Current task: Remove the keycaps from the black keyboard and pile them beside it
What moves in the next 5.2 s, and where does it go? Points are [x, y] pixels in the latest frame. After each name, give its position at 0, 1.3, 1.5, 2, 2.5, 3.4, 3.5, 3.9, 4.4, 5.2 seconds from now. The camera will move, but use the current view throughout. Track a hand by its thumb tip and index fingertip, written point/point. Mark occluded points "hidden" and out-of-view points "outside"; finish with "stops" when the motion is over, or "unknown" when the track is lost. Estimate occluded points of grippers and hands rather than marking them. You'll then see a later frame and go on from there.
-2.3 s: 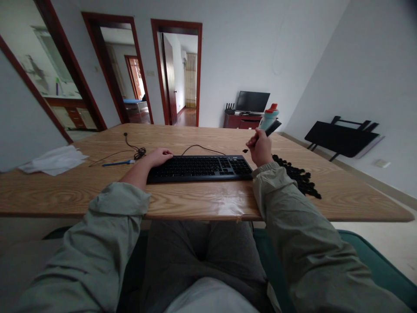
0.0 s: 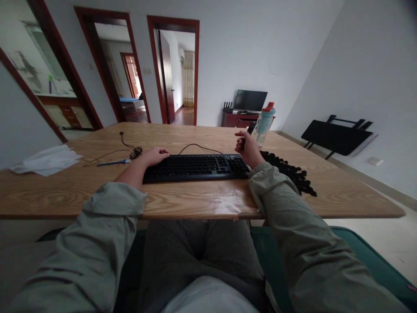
black keycap puller tool: [248, 135] [245, 141] [245, 142] [243, 142] [247, 142] [244, 147] [244, 147] [241, 142] [240, 140] [243, 134]
right hand: [239, 132]/[237, 135] [239, 142]/[239, 142] [239, 141]/[239, 141] [236, 142]/[235, 143] [239, 140]/[238, 146] [232, 150]/[235, 150] [232, 151]/[235, 150] [233, 148]/[233, 148] [232, 143]/[232, 146] [232, 136]/[233, 139]

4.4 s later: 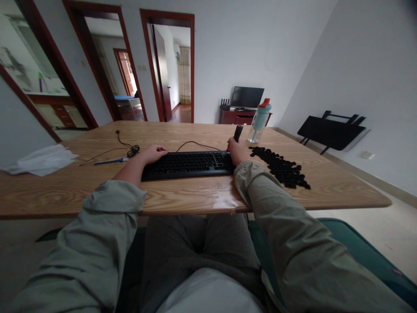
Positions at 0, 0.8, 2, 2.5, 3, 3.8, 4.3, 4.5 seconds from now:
black keycap puller tool: [237, 136] [240, 130] [260, 130] [238, 134] [238, 134] [236, 137] [232, 134] [229, 134]
right hand: [229, 140]/[229, 143] [229, 132]/[229, 136] [248, 132]/[245, 133] [229, 135]/[229, 135] [229, 137]/[229, 137] [227, 140]/[228, 142] [224, 138]/[224, 141] [221, 138]/[221, 142]

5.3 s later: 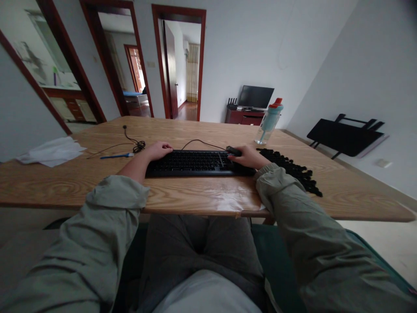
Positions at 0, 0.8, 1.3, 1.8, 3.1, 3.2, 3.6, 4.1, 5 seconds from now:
black keycap puller tool: [235, 152] [265, 153] [270, 152] [268, 151] [245, 134] [245, 134] [241, 135] [242, 134] [236, 136]
right hand: [230, 159]/[231, 158] [263, 162]/[262, 161] [266, 161]/[269, 162] [264, 163]/[264, 159] [237, 132]/[238, 133] [237, 133]/[238, 134] [234, 133]/[236, 136] [234, 132]/[236, 137] [228, 136]/[230, 141]

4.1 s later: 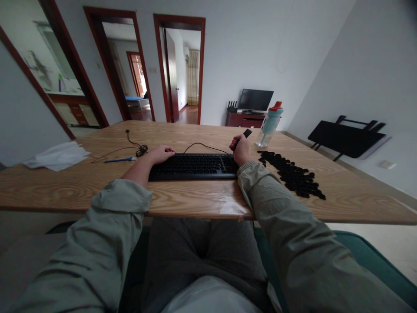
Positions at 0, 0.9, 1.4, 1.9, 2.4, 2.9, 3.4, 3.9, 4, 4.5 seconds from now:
black keycap puller tool: [243, 137] [238, 139] [236, 136] [229, 134] [210, 142] [179, 162] [220, 154] [207, 158] [206, 158] [245, 143]
right hand: [236, 135]/[238, 140] [229, 139]/[232, 144] [227, 136]/[230, 142] [221, 135]/[223, 141] [207, 146]/[210, 150] [179, 167]/[182, 162] [218, 159]/[215, 156] [207, 163]/[203, 159] [210, 162]/[206, 159] [243, 149]/[244, 149]

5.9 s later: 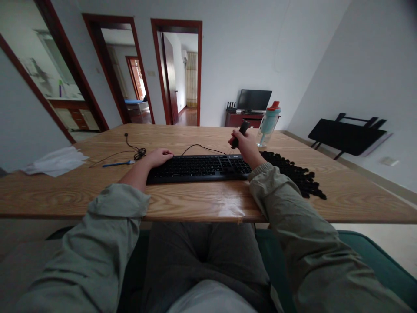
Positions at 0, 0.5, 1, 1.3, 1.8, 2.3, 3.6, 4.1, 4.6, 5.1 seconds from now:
black keycap puller tool: [240, 133] [236, 137] [233, 137] [235, 139] [228, 137] [221, 135] [255, 147] [271, 164] [260, 140] [235, 129]
right hand: [234, 130]/[235, 134] [230, 132]/[232, 133] [227, 135]/[229, 135] [230, 135]/[229, 141] [218, 138]/[220, 144] [213, 139]/[216, 143] [257, 155]/[257, 151] [274, 176]/[272, 172] [256, 148]/[260, 149] [227, 131]/[227, 131]

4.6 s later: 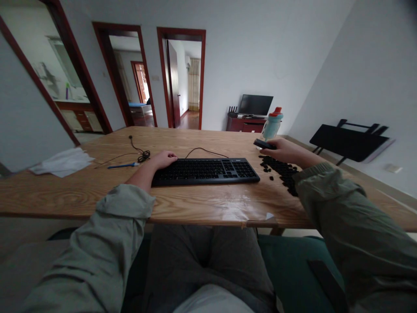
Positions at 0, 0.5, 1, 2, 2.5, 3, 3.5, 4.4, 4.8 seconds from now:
black keycap puller tool: [263, 144] [239, 134] [235, 142] [230, 142] [224, 143] [228, 141] [223, 139] [217, 163] [215, 159]
right hand: [259, 152]/[263, 154] [231, 135]/[231, 135] [230, 139]/[230, 142] [223, 142]/[223, 147] [215, 142]/[218, 148] [219, 142]/[221, 147] [215, 140]/[216, 147] [216, 168]/[215, 168] [217, 165]/[216, 163]

